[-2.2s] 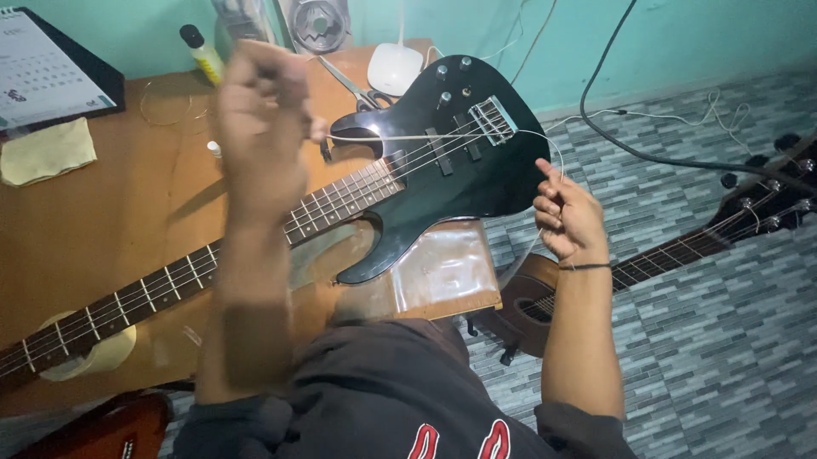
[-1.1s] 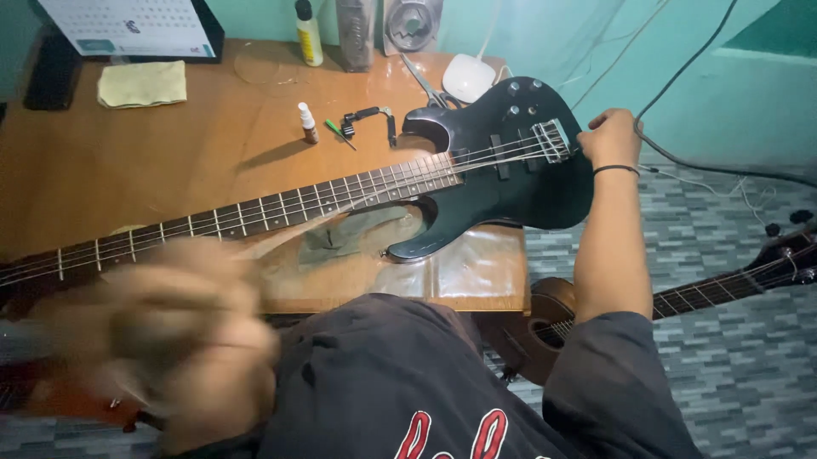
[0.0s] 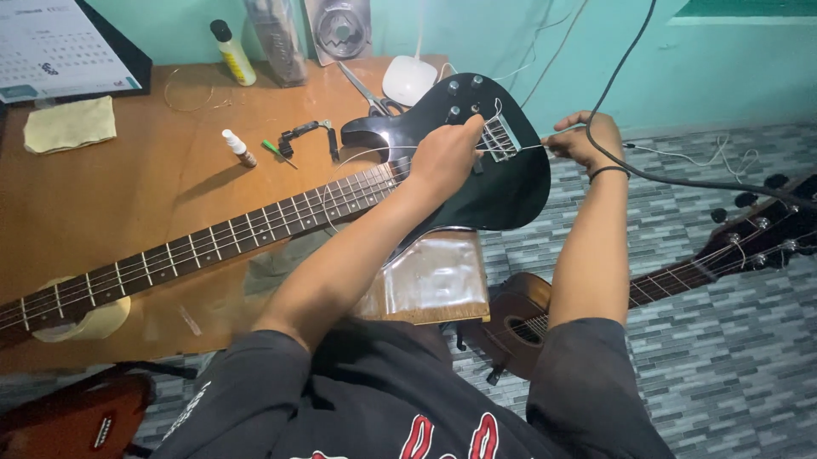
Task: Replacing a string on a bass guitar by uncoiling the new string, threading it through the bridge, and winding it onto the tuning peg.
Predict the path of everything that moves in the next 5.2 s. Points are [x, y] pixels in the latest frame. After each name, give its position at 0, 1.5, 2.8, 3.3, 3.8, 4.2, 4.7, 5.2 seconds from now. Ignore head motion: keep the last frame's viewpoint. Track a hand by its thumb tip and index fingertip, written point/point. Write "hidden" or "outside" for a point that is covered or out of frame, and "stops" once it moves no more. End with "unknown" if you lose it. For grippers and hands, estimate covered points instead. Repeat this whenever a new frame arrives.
silver bass string: [357, 154] [42, 336] [159, 286] [197, 277] [178, 284] [164, 300] [176, 300] [199, 292]
left hand: [474, 155]/[471, 143] outside outside outside outside outside outside outside
right hand: [545, 143]/[557, 131] [103, 275]/[153, 280] outside outside outside outside outside outside

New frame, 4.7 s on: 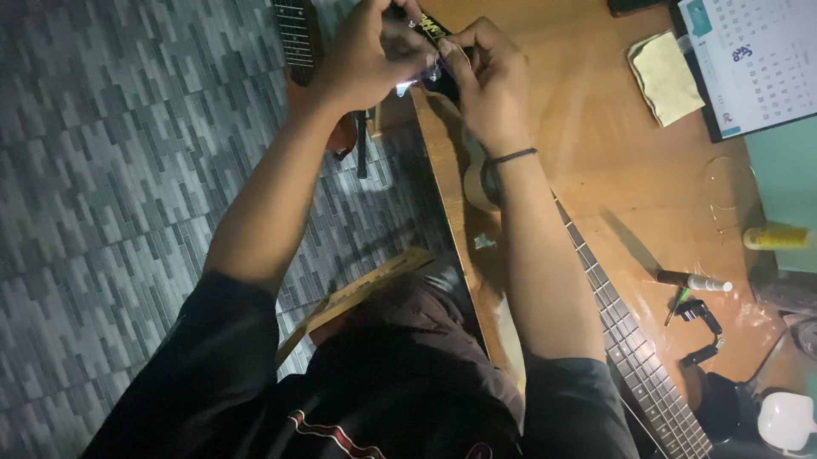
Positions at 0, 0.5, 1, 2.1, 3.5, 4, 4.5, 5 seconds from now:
silver bass string: [625, 408] [625, 411] [625, 412] [637, 405] [496, 176] [495, 183] [499, 197] [489, 142]
left hand: [432, 57]/[418, 23] [432, 51]/[424, 32] [433, 55]/[423, 10] [425, 69]/[406, 36] [426, 72]/[408, 53] [425, 71]/[407, 58] [423, 68]/[406, 56] [423, 71]/[400, 56]
right hand: [447, 41]/[451, 57] [438, 49]/[442, 63] [440, 47]/[444, 62] [447, 90]/[434, 78] [434, 57]/[436, 74] [443, 49]/[442, 63] [435, 56]/[442, 73] [438, 51]/[433, 59]

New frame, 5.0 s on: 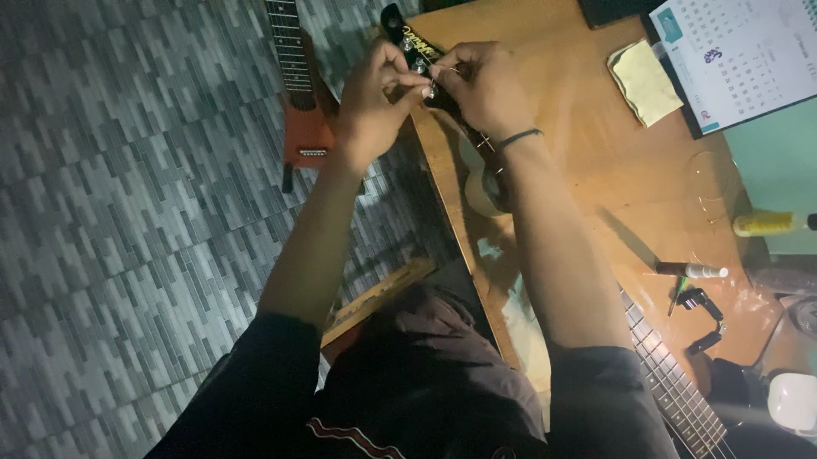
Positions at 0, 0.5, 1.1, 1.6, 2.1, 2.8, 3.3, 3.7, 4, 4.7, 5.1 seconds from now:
silver bass string: [492, 149] [503, 188] [496, 187] [526, 226] [636, 341] [632, 338] [636, 340] [634, 338] [633, 336] [643, 349] [653, 352]
left hand: [426, 87]/[404, 76] [431, 86]/[418, 77] [430, 87]/[430, 74] [430, 89]/[439, 82] [425, 88]/[434, 83] [431, 84]/[431, 78] [429, 87]/[427, 68] [408, 112]/[398, 91] [399, 92]/[386, 105] [402, 101]/[403, 110] [407, 103]/[400, 109]
right hand: [439, 69]/[434, 76] [446, 69]/[450, 77] [454, 97]/[462, 102] [463, 108]/[456, 100] [445, 131]/[455, 111] [460, 112]/[457, 110] [452, 126]/[452, 110] [455, 125]/[455, 109] [459, 128]/[454, 112] stops

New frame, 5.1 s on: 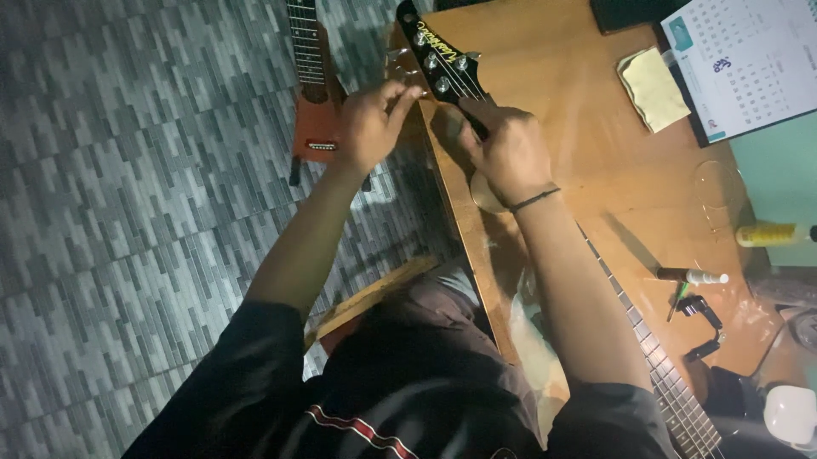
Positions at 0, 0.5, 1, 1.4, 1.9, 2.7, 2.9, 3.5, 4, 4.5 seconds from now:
silver bass string: [645, 349] [680, 399] [675, 393] [673, 388] [672, 386] [670, 386] [667, 377] [670, 384] [669, 382] [664, 379]
left hand: [416, 97]/[408, 102] [415, 93]/[408, 112] [407, 82]/[416, 127] [412, 78]/[416, 100] [409, 81]/[414, 119] [411, 76]/[416, 112] [420, 98]/[402, 99] [416, 83]/[400, 117] [412, 79]/[416, 110] [410, 79]/[412, 117]
right hand: [466, 124]/[461, 105] [455, 125]/[459, 102] [458, 129]/[476, 123] [470, 132]/[471, 122] [465, 132]/[461, 97] [466, 130]/[459, 104] [461, 131]/[472, 115] [469, 130]/[464, 107] [464, 131]/[459, 99] [461, 130]/[459, 96]

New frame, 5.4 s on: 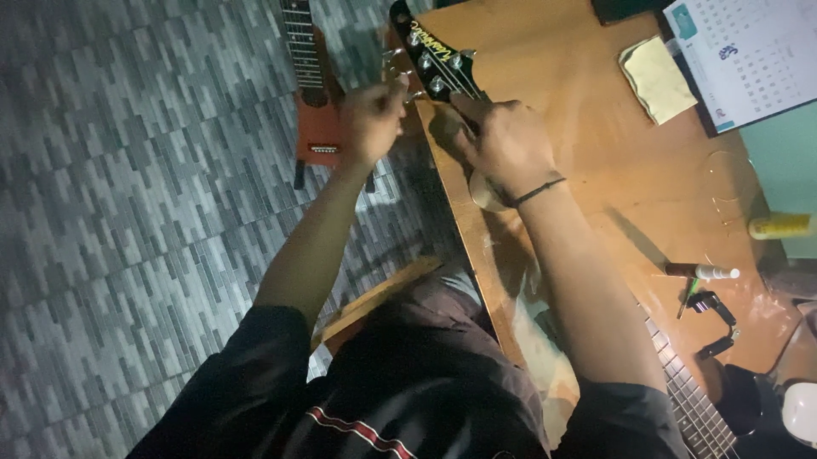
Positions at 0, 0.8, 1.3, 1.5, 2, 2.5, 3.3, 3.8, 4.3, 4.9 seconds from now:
left hand: [405, 81]/[405, 115] [406, 84]/[405, 123] [413, 93]/[400, 104] [405, 90]/[403, 106] [402, 80]/[409, 114] [402, 79]/[414, 123] [409, 81]/[412, 105] [406, 85]/[412, 118] [407, 77]/[411, 118] [418, 104]/[396, 88]
right hand: [457, 132]/[454, 98] [458, 130]/[453, 97] [458, 128]/[453, 93] [454, 127]/[482, 141] [453, 131]/[484, 143] [453, 127]/[480, 138] [453, 127]/[482, 137] [452, 122]/[479, 136] [454, 124]/[484, 144] [455, 124]/[471, 130]

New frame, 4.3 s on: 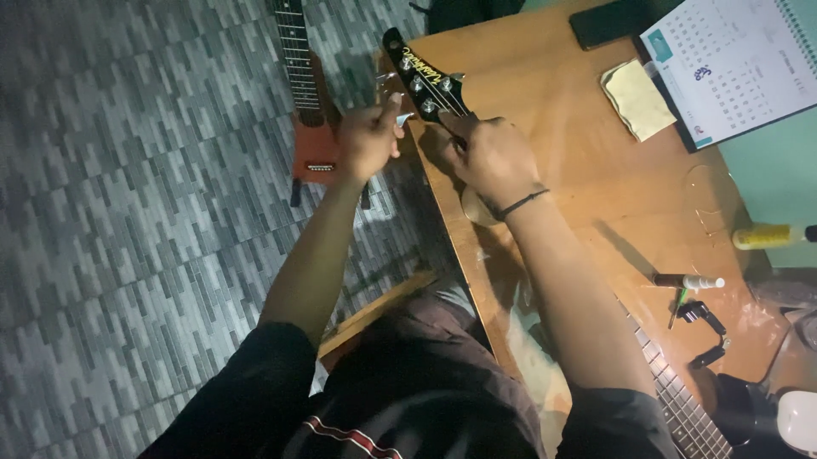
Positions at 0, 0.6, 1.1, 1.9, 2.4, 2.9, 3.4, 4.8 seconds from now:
left hand: [399, 99]/[404, 137] [410, 125]/[389, 110] [408, 121]/[396, 109] [412, 125]/[394, 109] [401, 116]/[396, 122] [406, 121]/[397, 110] [407, 129]/[392, 110] [410, 121]/[392, 113]
right hand: [444, 143]/[474, 162] [446, 143]/[461, 149] [445, 141]/[465, 149] [441, 142]/[471, 157] [440, 140]/[469, 158] [442, 141]/[465, 149] [442, 142]/[465, 154] [446, 141]/[458, 147]

